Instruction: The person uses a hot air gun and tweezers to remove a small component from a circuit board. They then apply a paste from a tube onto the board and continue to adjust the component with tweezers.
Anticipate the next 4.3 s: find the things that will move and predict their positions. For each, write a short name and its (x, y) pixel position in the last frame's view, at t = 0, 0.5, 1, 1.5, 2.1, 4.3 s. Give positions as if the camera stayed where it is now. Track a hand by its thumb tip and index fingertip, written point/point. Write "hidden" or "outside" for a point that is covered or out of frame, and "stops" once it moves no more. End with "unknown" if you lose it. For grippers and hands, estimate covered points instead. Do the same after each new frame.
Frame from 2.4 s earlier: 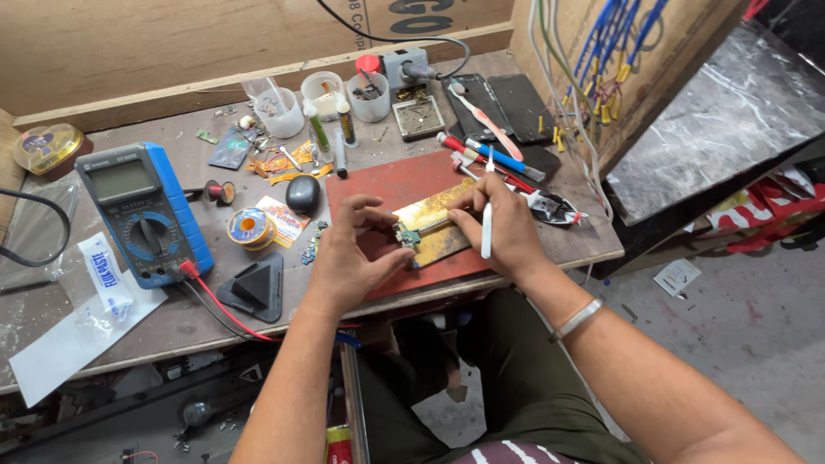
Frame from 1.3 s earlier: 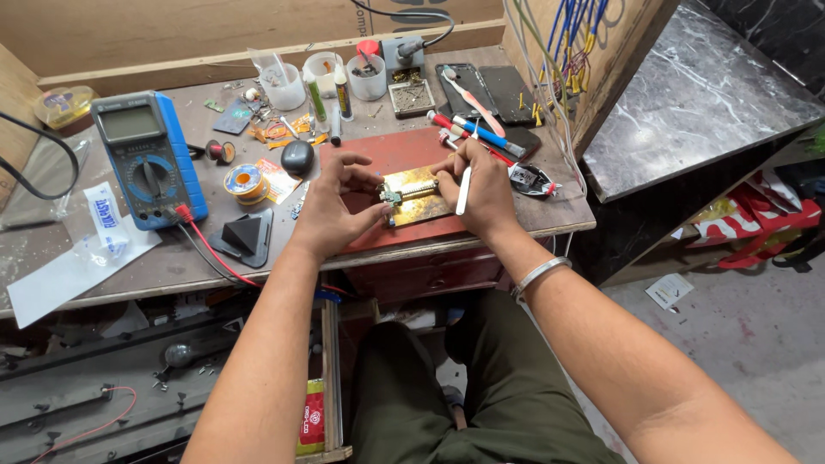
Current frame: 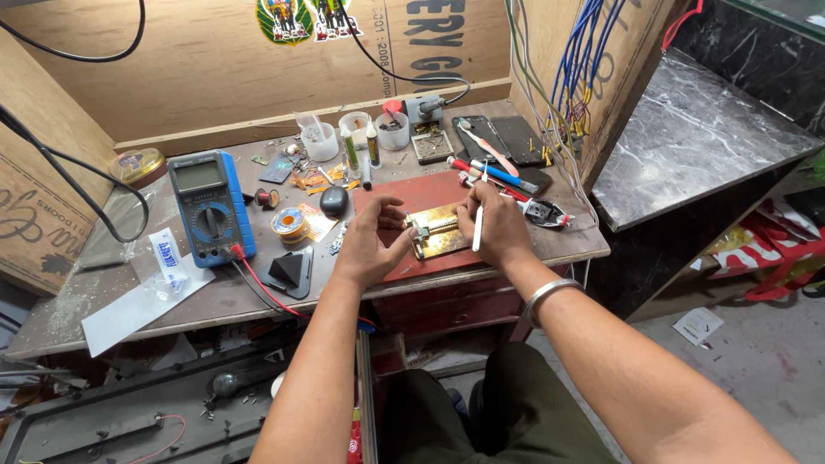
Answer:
silver tweezers: (480, 219) (467, 220) (453, 220) (446, 213) (470, 216) (463, 119)
left hand: (417, 231)/(402, 203) (381, 221)/(383, 201) (365, 220)/(369, 200) (357, 211)/(360, 191) (374, 210)/(373, 199) unknown
right hand: (456, 204)/(471, 207) (442, 205)/(458, 208) (431, 206)/(447, 209) (425, 201)/(440, 203) (449, 202)/(459, 203) (444, 129)/(462, 123)

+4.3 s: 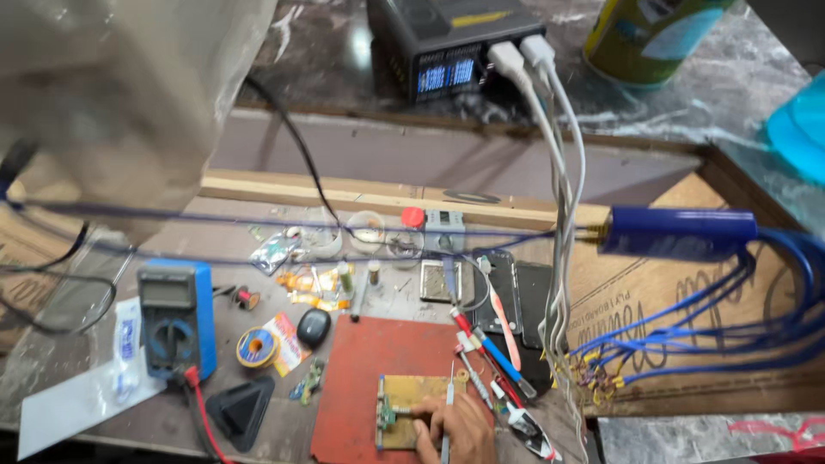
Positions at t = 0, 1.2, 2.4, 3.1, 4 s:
silver tweezers: (447, 419) outside outside outside (433, 450)
right hand: (422, 421)/(441, 432) outside outside outside/(402, 459) (407, 441)/(411, 424)

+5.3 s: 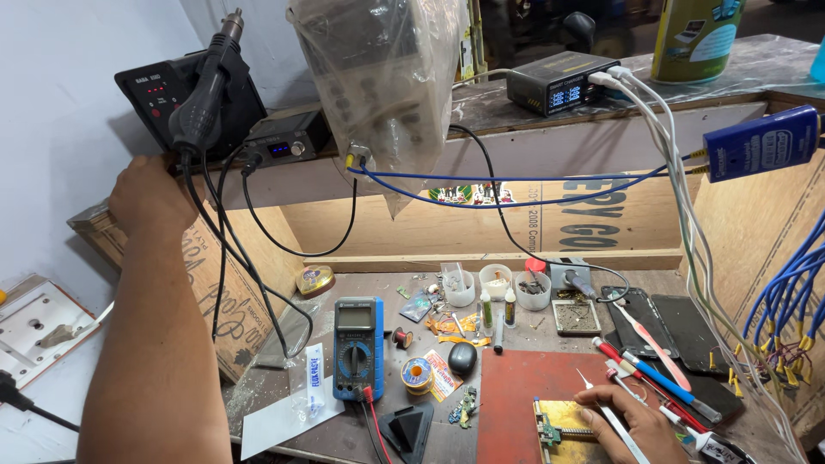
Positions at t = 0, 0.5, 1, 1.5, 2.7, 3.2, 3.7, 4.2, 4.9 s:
black hot air gun: (205, 98) (205, 98) (205, 98) (205, 98) (205, 98) (205, 98) (205, 98) (205, 98) (192, 84)
left hand: (201, 173)/(176, 163) (204, 181)/(171, 158) (116, 201)/(87, 182) (100, 162)/(98, 150) (191, 185)/(177, 176) unknown

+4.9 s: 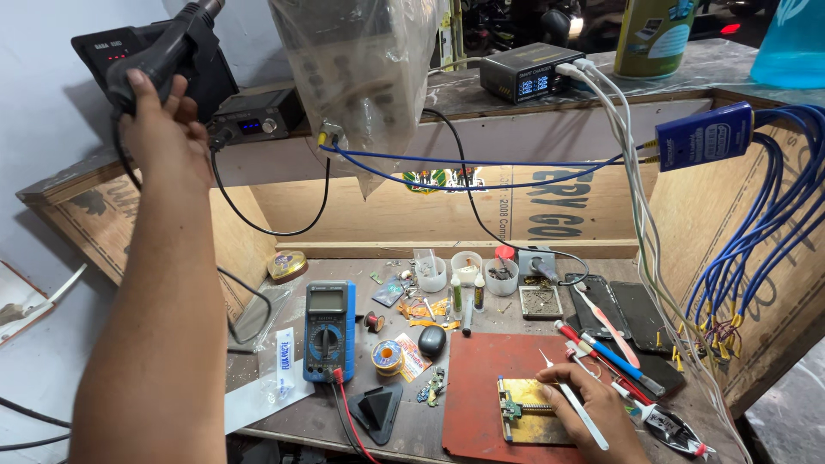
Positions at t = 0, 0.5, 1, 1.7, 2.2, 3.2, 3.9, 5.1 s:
black hot air gun: (159, 59) (188, 188) (245, 432) outside outside (454, 458) (464, 457) (475, 454)
silver tweezers: (576, 405) (578, 406) (584, 407) (614, 368) (612, 385) (600, 380) stops
left hand: (121, 46)/(137, 70) outside outside/(206, 383) outside/(396, 448) outside/(398, 438) outside/(413, 433) outside/(421, 439) (412, 462)/(418, 441)
right hand: (547, 389)/(546, 379) (548, 389)/(547, 380) (551, 389)/(551, 377) (632, 369)/(602, 352) (633, 377)/(594, 362) (619, 372)/(582, 359) stops

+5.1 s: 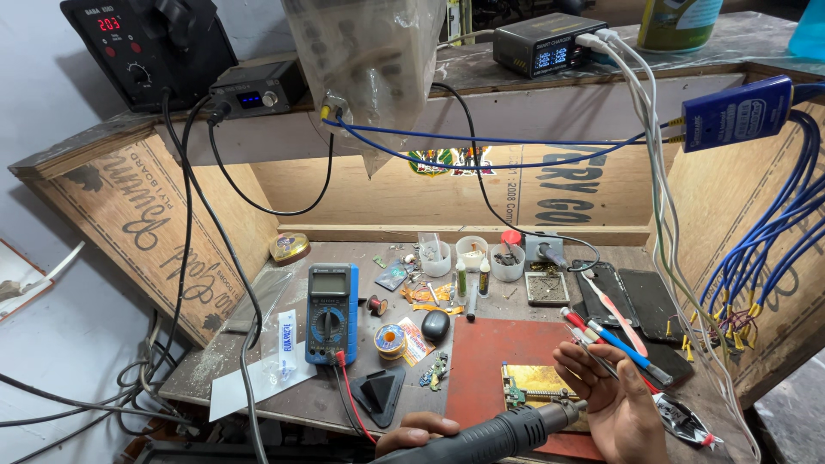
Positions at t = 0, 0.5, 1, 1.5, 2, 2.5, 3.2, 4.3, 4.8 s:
black hot air gun: (480, 442) (477, 442) (477, 441) (478, 441) (478, 440) (473, 438) (439, 463) (473, 274) (539, 292)
left hand: (416, 448)/(422, 428) (418, 450)/(425, 429) (419, 449)/(425, 426) (417, 449)/(423, 428) (419, 448)/(424, 427) (419, 448)/(423, 426) outside/(412, 434) (507, 337)/(497, 279) (543, 346)/(526, 279)
right hand: (629, 360)/(592, 347) (639, 358)/(599, 347) (647, 357)/(604, 345) (647, 358)/(604, 347) (648, 360)/(606, 348) (653, 358)/(608, 345) (647, 367)/(611, 354) (643, 361)/(607, 351) (631, 364)/(600, 353)

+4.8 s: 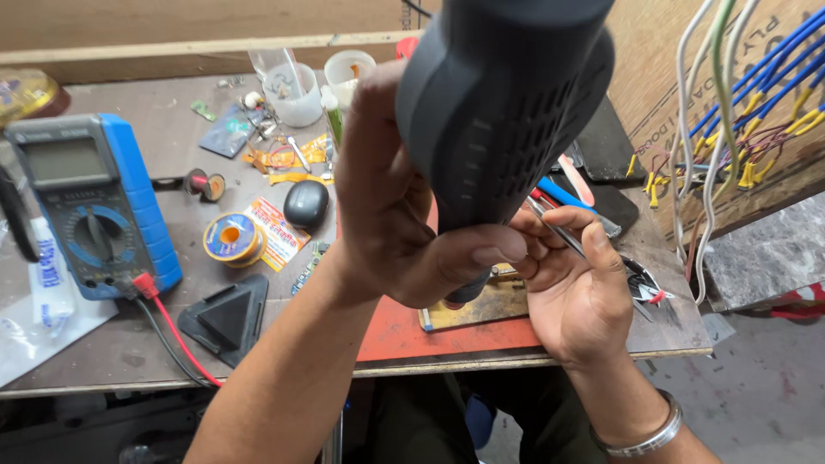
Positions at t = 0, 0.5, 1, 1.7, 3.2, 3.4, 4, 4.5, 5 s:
black hot air gun: (496, 129) (445, 113) (423, 113) (425, 112) (436, 115) (443, 116) (451, 113) (455, 120) (467, 133)
silver tweezers: (580, 251) (565, 257) (556, 259) stops
left hand: (506, 254)/(464, 98) (472, 227)/(447, 110) (457, 218)/(399, 60) (456, 215)/(410, 85) (471, 222)/(429, 104) (472, 221)/(434, 103) (477, 217)/(436, 90) (482, 221)/(418, 83) (496, 231)/(428, 91)
right hand: (603, 233)/(555, 219) (579, 238)/(537, 226) (567, 238)/(526, 228) stops

